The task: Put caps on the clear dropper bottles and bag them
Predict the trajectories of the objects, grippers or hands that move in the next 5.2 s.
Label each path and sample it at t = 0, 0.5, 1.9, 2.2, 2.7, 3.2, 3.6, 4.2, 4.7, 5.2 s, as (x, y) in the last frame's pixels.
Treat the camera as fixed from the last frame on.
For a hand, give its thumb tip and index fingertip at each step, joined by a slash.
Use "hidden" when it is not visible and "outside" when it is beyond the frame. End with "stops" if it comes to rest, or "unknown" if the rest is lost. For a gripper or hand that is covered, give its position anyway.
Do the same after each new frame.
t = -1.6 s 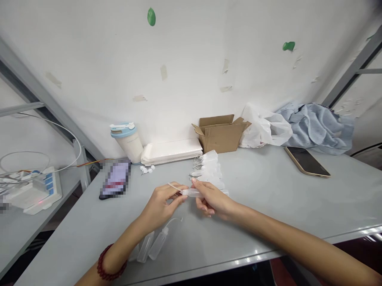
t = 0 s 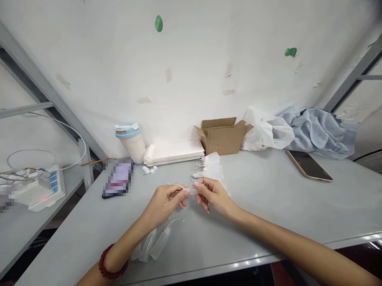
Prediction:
clear dropper bottle: (193, 191) (193, 191) (193, 194) (194, 194) (193, 191) (199, 180) (210, 158) stops
clear dropper bottle: (160, 244) (160, 244) (160, 244) (160, 244) (160, 244) (160, 244) (160, 244) (159, 247) (176, 229) (190, 200)
small white cap: (186, 191) (186, 191) (185, 194) (187, 194) (185, 191) (192, 179) (205, 160) hidden hidden hidden
small white cap: hidden hidden hidden hidden hidden hidden hidden (160, 175) (161, 178) (180, 190)
left hand: (190, 192)/(190, 200) (190, 192)/(186, 205) (188, 188)/(185, 208) (190, 195)/(185, 211) (187, 192)/(184, 206) (177, 182)/(176, 192) (152, 174)/(156, 171) (160, 175)/(164, 175) (163, 177)/(166, 177) (180, 191)/(182, 186)
right hand: (194, 181)/(198, 192) (194, 183)/(196, 191) (193, 198)/(190, 195) (193, 186)/(202, 201) (192, 192)/(191, 194) (200, 180)/(195, 179) (210, 168)/(207, 164) (164, 277)/(153, 241) (177, 251)/(175, 235) (195, 208)/(185, 208)

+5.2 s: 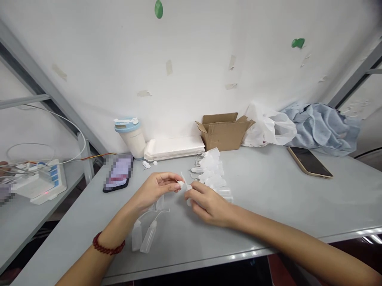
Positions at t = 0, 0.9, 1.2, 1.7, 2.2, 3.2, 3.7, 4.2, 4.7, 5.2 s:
clear dropper bottle: (190, 195) (188, 193) (188, 192) (189, 191) (190, 189) (191, 184) (194, 185) (193, 186) (195, 188) (195, 189)
small white cap: (180, 184) (181, 187) (183, 187) (183, 187) (184, 187) (184, 184) (187, 186) (186, 187) (189, 190) (189, 191)
left hand: (180, 185)/(182, 181) (183, 188)/(183, 186) (185, 188)/(185, 189) (186, 187)/(184, 187) (187, 187)/(188, 190) (187, 183)/(187, 195) (188, 189)/(189, 197) (189, 184)/(189, 201) (192, 192)/(189, 203) (191, 193)/(191, 197)
right hand: (195, 202)/(185, 203) (195, 203)/(191, 216) (195, 198)/(194, 206) (193, 194)/(194, 201) (194, 192)/(197, 196) (192, 185)/(188, 181) (194, 176)/(200, 187) (195, 184)/(193, 184) (194, 177)/(200, 186) (194, 177)/(199, 185)

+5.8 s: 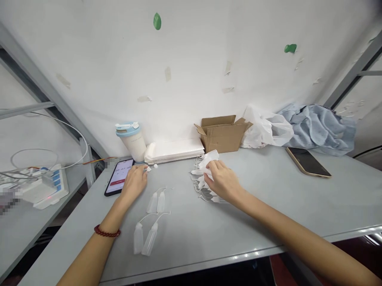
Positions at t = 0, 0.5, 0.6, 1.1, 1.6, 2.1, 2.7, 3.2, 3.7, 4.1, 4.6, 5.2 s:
clear dropper bottle: (161, 203) (161, 203) (161, 203) (161, 200) (193, 178) (187, 188) (189, 191) (191, 186) stops
small white cap: hidden (151, 172) (153, 172) (156, 169) (172, 181) (177, 181) (178, 186) (182, 185) (182, 188) (182, 189) (182, 189) (175, 202)
left hand: (146, 172)/(148, 167) (152, 173)/(153, 171) (154, 173)/(155, 172) (159, 170)/(157, 169) (174, 181)/(173, 183) (180, 184)/(182, 182) (182, 186)/(180, 195) (184, 189)/(185, 185) (184, 182)/(181, 198) (186, 193)/(187, 187) (186, 184)/(185, 196) (185, 181)/(184, 195)
right hand: (207, 173)/(208, 172) (209, 171)/(208, 173) (203, 177)/(203, 178) (157, 209)/(162, 206) (190, 186)/(186, 185) (190, 198)/(194, 196) (190, 190)/(195, 190) (192, 181)/(198, 185) stops

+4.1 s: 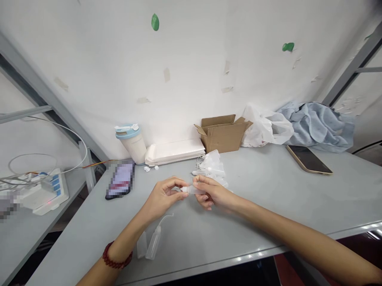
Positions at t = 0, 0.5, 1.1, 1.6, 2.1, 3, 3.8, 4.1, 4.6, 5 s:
clear dropper bottle: (193, 190) (193, 189) (193, 187) (195, 183) (193, 182) (192, 189) (192, 188) (192, 189) (193, 189) (194, 192)
small white cap: (184, 190) (185, 190) (177, 204) (162, 240) (164, 231) (184, 188) (184, 187) (184, 189) (185, 189) (187, 192)
left hand: (189, 194)/(189, 188) (188, 185)/(187, 198) (187, 182)/(186, 196) (175, 196)/(174, 195) (163, 230)/(165, 233) (187, 189)/(185, 189) (187, 187)/(187, 194) (186, 186)/(184, 199) (188, 186)/(187, 195) (190, 189)/(187, 204)
right hand: (193, 183)/(199, 187) (193, 182)/(199, 186) (193, 181)/(200, 185) (195, 178)/(201, 181) (195, 180)/(199, 179) (193, 193)/(193, 188) (194, 191)/(194, 186) (193, 193)/(193, 190) (192, 193)/(195, 188) (193, 194)/(196, 192)

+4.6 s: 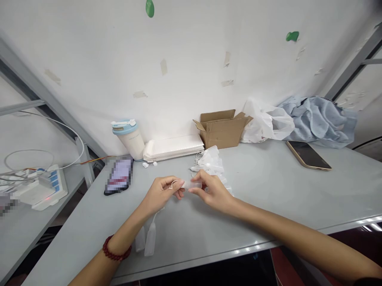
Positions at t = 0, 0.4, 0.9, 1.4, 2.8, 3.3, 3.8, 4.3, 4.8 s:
clear dropper bottle: (191, 185) (191, 188) (192, 185) (191, 189) (206, 166) (187, 176) stops
clear dropper bottle: (153, 201) (153, 201) (153, 201) (153, 201) (153, 201) (153, 201) (154, 200) (172, 190) (190, 185)
small white cap: (183, 184) (185, 188) (185, 185) (185, 189) hidden (191, 170) stops
small white cap: hidden hidden hidden hidden hidden (165, 168) (164, 169) (166, 169) (177, 179)
left hand: (186, 182)/(186, 191) (187, 185)/(185, 199) (188, 186)/(190, 189) (188, 185)/(179, 204) (158, 169)/(163, 164) (163, 171)/(170, 169) (163, 170)/(168, 168) (167, 167)/(167, 167) (179, 179)/(181, 175)
right hand: (191, 188)/(193, 184) (191, 189)/(194, 187) (191, 184)/(195, 184) (188, 189)/(194, 190) (207, 169)/(207, 169) (187, 204)/(185, 204) (151, 210)/(155, 204) (178, 197)/(174, 195) (193, 187)/(190, 184)

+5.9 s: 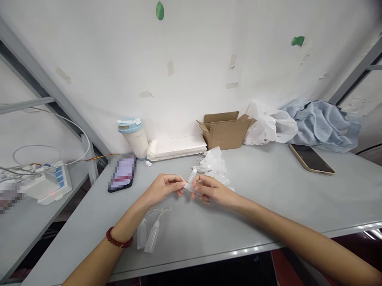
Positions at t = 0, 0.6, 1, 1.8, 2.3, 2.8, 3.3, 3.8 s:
clear dropper bottle: (192, 188) (194, 186) (195, 188) (192, 181) (192, 183) (193, 185) (196, 186) (203, 175)
small white cap: (185, 184) (187, 183) (189, 185) (186, 181) (185, 182) (186, 184) (189, 186) (198, 174)
left hand: (186, 184)/(187, 189) (190, 182)/(188, 191) (191, 185)/(191, 190) (187, 179)/(187, 192) (188, 183)/(189, 189) (188, 182)/(188, 196) (191, 188)/(192, 198) (165, 172)/(167, 165)
right hand: (193, 188)/(196, 188) (196, 182)/(198, 182) (194, 181)/(198, 184) (195, 180)/(196, 184) (195, 178)/(203, 191) (195, 184)/(191, 184) (195, 177)/(206, 188) (199, 175)/(197, 173)

